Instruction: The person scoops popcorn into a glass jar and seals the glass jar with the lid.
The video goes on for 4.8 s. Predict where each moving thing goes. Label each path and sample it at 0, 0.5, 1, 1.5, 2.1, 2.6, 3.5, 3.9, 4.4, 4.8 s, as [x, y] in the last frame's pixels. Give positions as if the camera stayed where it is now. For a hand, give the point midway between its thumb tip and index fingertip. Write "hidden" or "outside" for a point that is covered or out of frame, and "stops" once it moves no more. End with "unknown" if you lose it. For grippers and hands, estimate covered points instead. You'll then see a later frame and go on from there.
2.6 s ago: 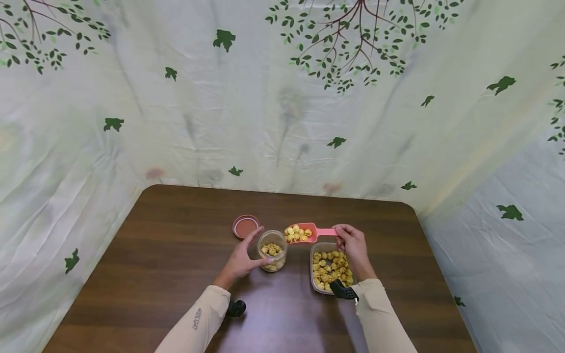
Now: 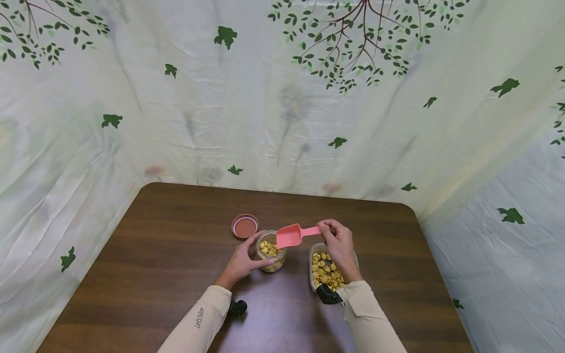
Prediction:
pink plastic scoop: [296, 234] [296, 235] [301, 232] [315, 228] [333, 231] [346, 234] [358, 247] [359, 254] [359, 262] [358, 264]
left hand: [261, 246] [261, 246] [261, 241] [266, 233] [277, 231] [290, 234] [307, 250] [307, 260] [308, 272] [308, 273]
right hand: [311, 225] [312, 226] [318, 224] [333, 223] [353, 227] [367, 232] [378, 243] [379, 249] [378, 255] [375, 256]

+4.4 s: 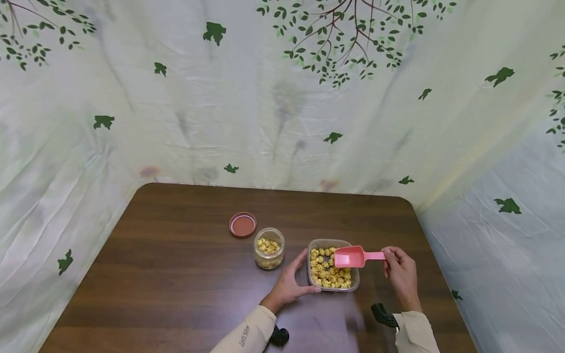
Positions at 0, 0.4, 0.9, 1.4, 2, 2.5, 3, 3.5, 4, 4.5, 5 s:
pink plastic scoop: [357, 257] [355, 259] [354, 263] [351, 265] [346, 271] [343, 272] [341, 271] [338, 270] stops
right hand: [375, 250] [372, 251] [369, 252] [364, 253] [359, 259] [357, 262] [356, 260] [352, 261] stops

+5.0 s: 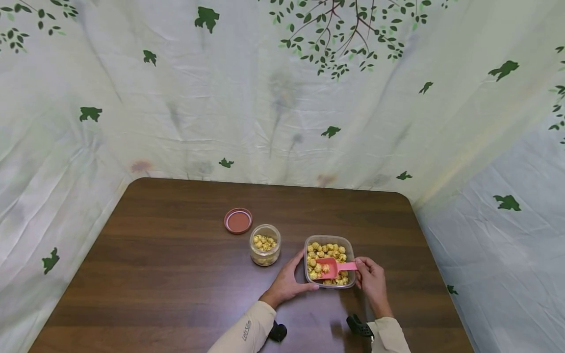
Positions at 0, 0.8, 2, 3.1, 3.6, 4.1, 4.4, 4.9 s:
pink plastic scoop: [333, 268] [335, 268] [338, 266] [342, 258] [342, 247] [339, 238] [336, 233] [326, 228]
right hand: [347, 261] [350, 263] [355, 264] [361, 255] [360, 246] [358, 235] [355, 231] [345, 223]

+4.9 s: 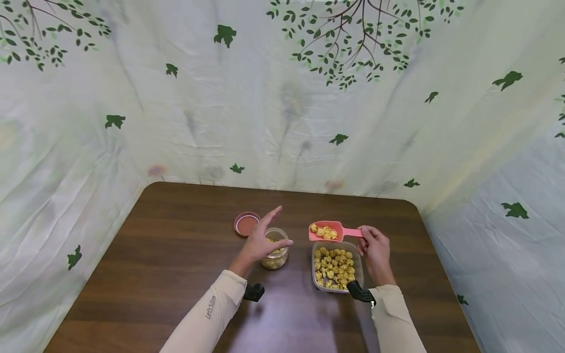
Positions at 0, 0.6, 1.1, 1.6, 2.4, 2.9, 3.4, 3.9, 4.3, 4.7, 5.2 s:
pink plastic scoop: [334, 231] [320, 228] [308, 229] [301, 232] [298, 233] [296, 232] [299, 232] [302, 234] [308, 232] [317, 231] [331, 233]
left hand: [279, 224] [263, 237] [265, 244] [265, 244] [264, 244] [264, 244] [264, 244] [264, 243] [264, 236] [269, 226] [279, 224]
right hand: [352, 228] [339, 224] [327, 223] [319, 226] [313, 224] [310, 222] [314, 223] [319, 226] [325, 225] [335, 225] [350, 227]

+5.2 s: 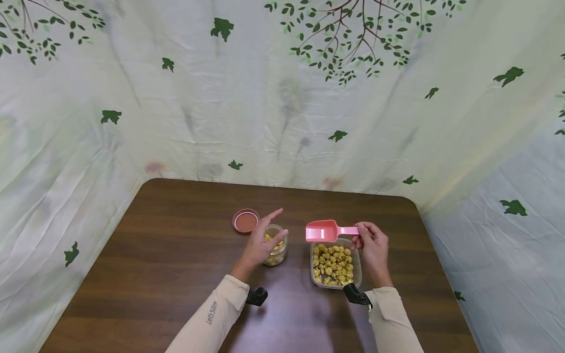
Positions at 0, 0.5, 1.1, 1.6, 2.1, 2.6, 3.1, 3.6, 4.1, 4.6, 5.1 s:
pink plastic scoop: [329, 230] [342, 235] [352, 241] [360, 247] [363, 251] [363, 252] [358, 252] [353, 254] stops
left hand: [277, 221] [293, 232] [305, 246] [305, 255] [307, 262] [309, 266] stops
right hand: [349, 225] [363, 230] [371, 236] [379, 241] [381, 244] [377, 244] [369, 244] [364, 245] stops

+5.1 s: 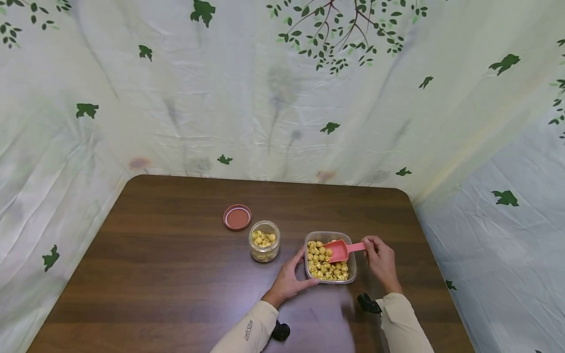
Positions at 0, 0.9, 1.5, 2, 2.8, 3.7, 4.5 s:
pink plastic scoop: [343, 250] [337, 253] [333, 256] [332, 257] [333, 256] [336, 256] [338, 252]
right hand: [355, 241] [349, 244] [345, 247] [345, 249] [345, 249] [349, 250] [353, 248]

